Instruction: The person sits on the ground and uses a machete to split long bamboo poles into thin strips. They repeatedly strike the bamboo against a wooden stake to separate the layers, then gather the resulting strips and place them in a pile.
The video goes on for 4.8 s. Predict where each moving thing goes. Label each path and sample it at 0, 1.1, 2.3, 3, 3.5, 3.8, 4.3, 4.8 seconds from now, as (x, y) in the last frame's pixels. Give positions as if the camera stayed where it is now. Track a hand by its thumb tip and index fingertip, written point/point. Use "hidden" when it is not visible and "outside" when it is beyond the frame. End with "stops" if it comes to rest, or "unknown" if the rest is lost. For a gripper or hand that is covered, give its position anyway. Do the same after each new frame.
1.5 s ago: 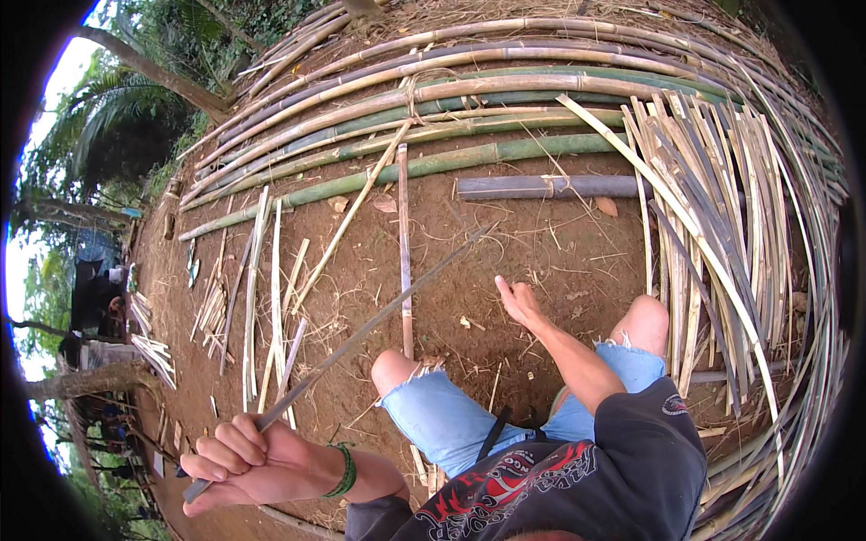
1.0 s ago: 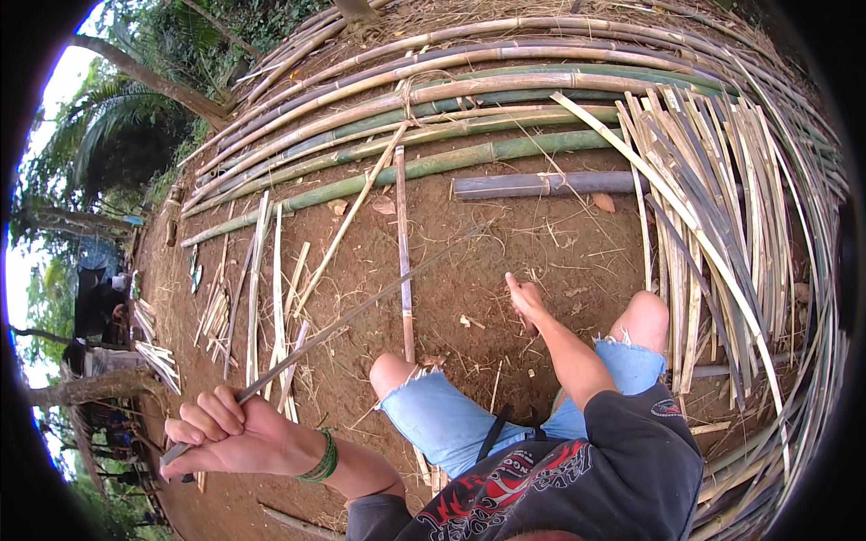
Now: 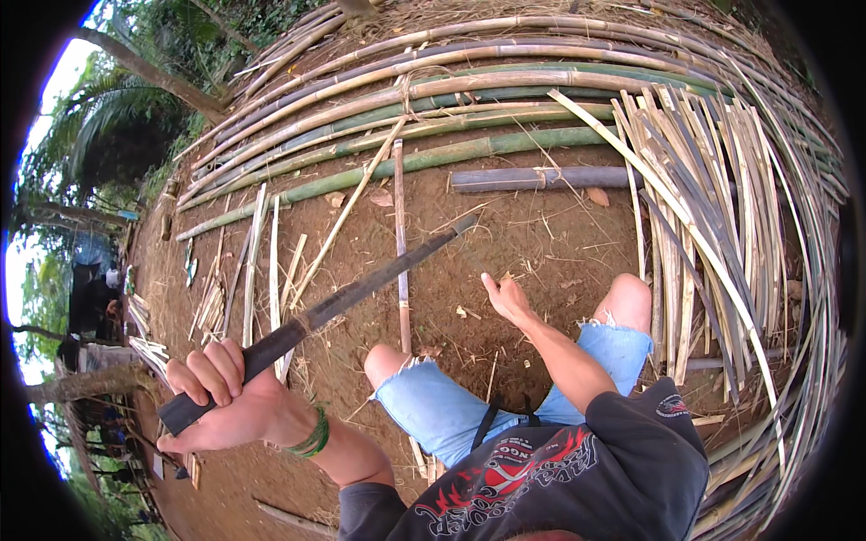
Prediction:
dark bamboo slat with pale inner face: (338, 302) (357, 332) (416, 375) (428, 342) (418, 357) (379, 348) (350, 359) (366, 361)
machete: (476, 257) (362, 352) (350, 381) (373, 372) (469, 315) (493, 275) (467, 298) (467, 288)
left hand: (153, 451)/(199, 406) (202, 508)/(246, 450) outside/(341, 500) outside/(330, 498) outside/(324, 496) (221, 528)/(264, 455) (155, 528)/(189, 468) (167, 538)/(206, 495)
right hand: (478, 281)/(495, 300) (449, 371)/(468, 377) (470, 427)/(490, 433) (478, 407)/(488, 411) (492, 330)/(502, 353) (500, 301)/(517, 318) (505, 339)/(513, 344) (506, 329)/(513, 353)

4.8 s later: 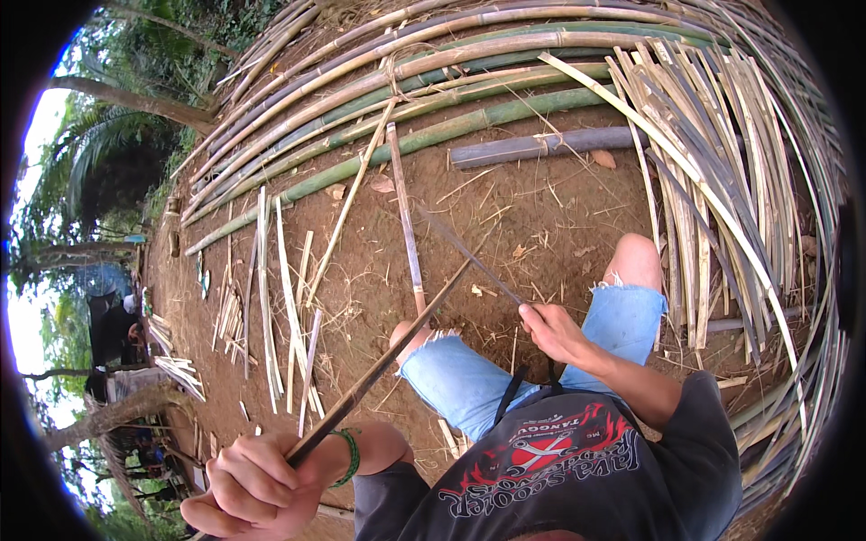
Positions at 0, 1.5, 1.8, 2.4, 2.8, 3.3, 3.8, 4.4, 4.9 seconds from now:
dark bamboo slat with pale inner face: (379, 368) (383, 339) (351, 334) (332, 321) (333, 320) (331, 323) (330, 325) (322, 320) (322, 311)
machete: (480, 268) (508, 264) (522, 252) (521, 255) (517, 260) (510, 259) (505, 272) (508, 281) (531, 287)
left hand: outside/(239, 519) (192, 534)/(219, 492) (164, 491)/(190, 455) (131, 448)/(167, 412) (134, 445)/(168, 413) (141, 458)/(171, 416) (143, 459)/(172, 417) (136, 442)/(166, 408) (133, 422)/(158, 404)
right hand: (524, 307)/(533, 330) (523, 280)/(535, 291) (535, 266)/(545, 278) (539, 247)/(514, 270) (529, 252)/(504, 269) (531, 235)/(493, 269) (543, 227)/(487, 271) (545, 240)/(495, 286) (577, 257)/(531, 274)

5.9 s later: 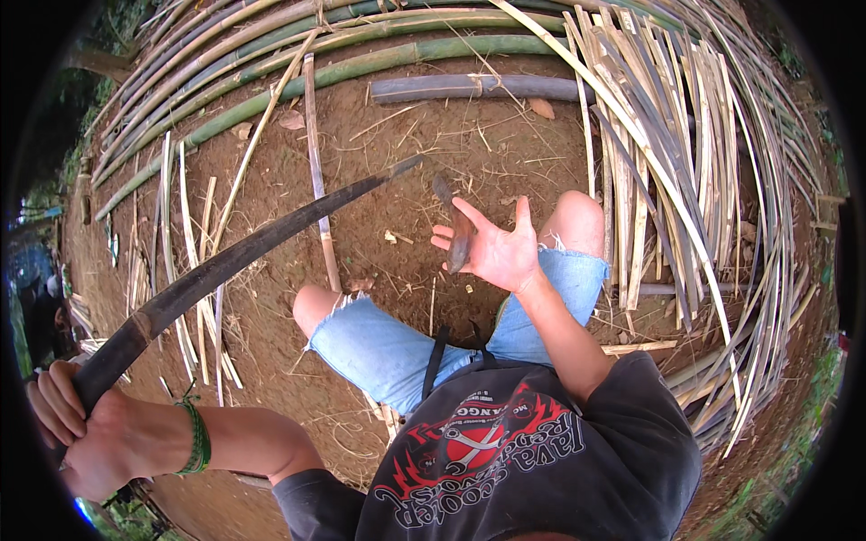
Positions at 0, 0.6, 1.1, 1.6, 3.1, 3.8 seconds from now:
dark bamboo slat with pale inner face: (216, 269) (226, 295) (224, 309) (217, 296) (215, 289) (199, 279)
machete: (457, 225) (467, 225) (435, 232) (443, 194) (423, 220) (412, 213)
right hand: (529, 199)/(455, 201) (482, 231)/(474, 252) (447, 258)/(453, 265) (454, 218)/(467, 234) (436, 242)/(443, 256) (430, 238)/(438, 247)

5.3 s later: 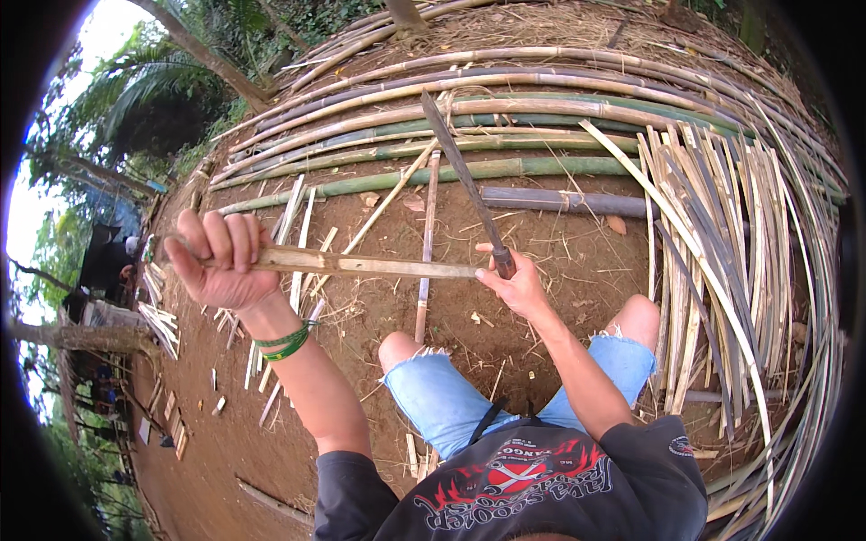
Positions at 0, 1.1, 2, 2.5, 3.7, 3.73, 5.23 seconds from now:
dark bamboo slat with pale inner face: (332, 264) (496, 101) (315, 276) (335, 279) (337, 269) (335, 271) (343, 241)
machete: (468, 183) (547, 90) (502, 274) (455, 288) (512, 310) (504, 311) (499, 313)
left hand: (161, 244)/(201, 259) (396, 263)/(446, 239) (322, 247)/(360, 271) (341, 253)/(378, 284) (329, 247)/(364, 277) (328, 248)/(363, 279) (323, 226)/(336, 231)
right hand: (479, 272)/(491, 269) (494, 114)/(516, 120) (515, 333)/(513, 355) (481, 343)/(484, 359) (515, 328)/(520, 344) (511, 330)/(517, 347) (505, 336)/(504, 353)

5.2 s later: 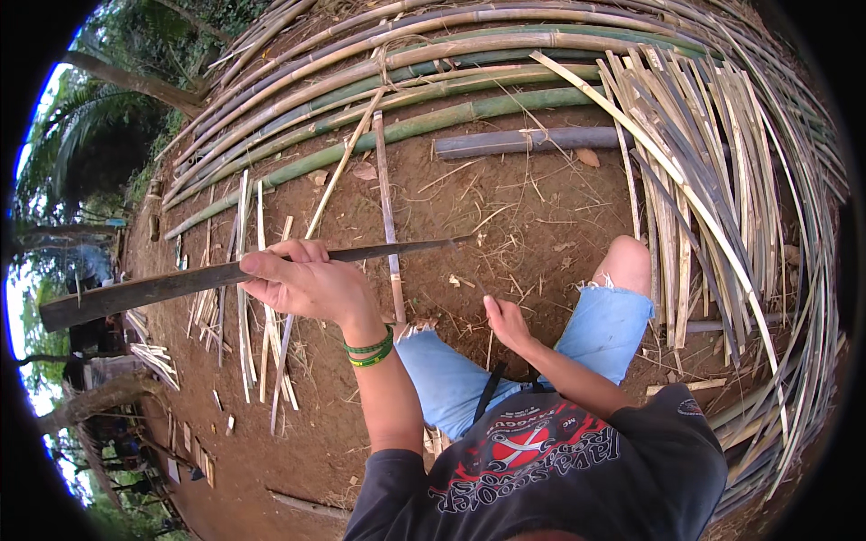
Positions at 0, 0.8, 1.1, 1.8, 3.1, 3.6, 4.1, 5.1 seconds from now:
dark bamboo slat with pale inner face: (271, 266) (265, 235) (267, 240) (272, 266) (239, 279) (213, 270) (323, 234) (362, 268)
machete: (476, 277) (469, 271) (396, 272) (456, 270) (492, 270) (496, 268) (499, 264) (497, 270)
left hand: (241, 260)/(263, 255) (206, 239)/(234, 217) (199, 260)/(239, 235) (207, 279)/(253, 263) (159, 322)/(163, 286) (149, 332)/(154, 330) (298, 300)/(306, 301) (389, 323)/(393, 314)
right hand: (488, 301)/(491, 318) (485, 298)/(489, 316) (432, 319)/(436, 327) (467, 296)/(468, 313) (502, 287)/(509, 311) (507, 286)/(515, 303) (511, 285)/(518, 306) (514, 291)/(522, 313)

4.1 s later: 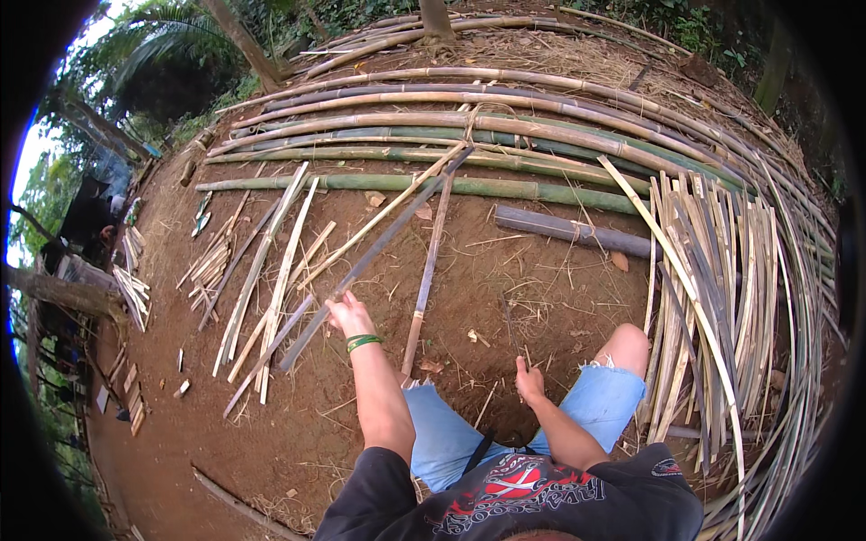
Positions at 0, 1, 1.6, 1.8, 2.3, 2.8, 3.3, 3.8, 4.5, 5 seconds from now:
dark bamboo slat with pale inner face: (376, 249) (401, 294) (415, 289) (412, 291) (413, 285) (420, 268) stops
machete: (517, 335) (515, 339) (518, 340) (515, 341) (515, 345) (513, 342) (495, 342) (501, 337) (490, 326) (492, 326)
left hand: (323, 299)/(329, 304) (394, 357)/(401, 351) (396, 368)/(402, 360) (393, 366)/(399, 358) (401, 351)/(413, 343) (480, 349)/(480, 359) (497, 365)/(493, 366) (511, 356)/(499, 353) (494, 341)/(487, 347) (496, 340)/(488, 346)
right hand: (522, 357)/(521, 378) (526, 361)/(526, 384) (526, 366)/(527, 386) (523, 366)/(524, 387) (529, 367)/(527, 389) (523, 362)/(518, 385) (515, 348)/(488, 369) (524, 333)/(516, 348) (653, 387)/(670, 383) (653, 391)/(666, 388)

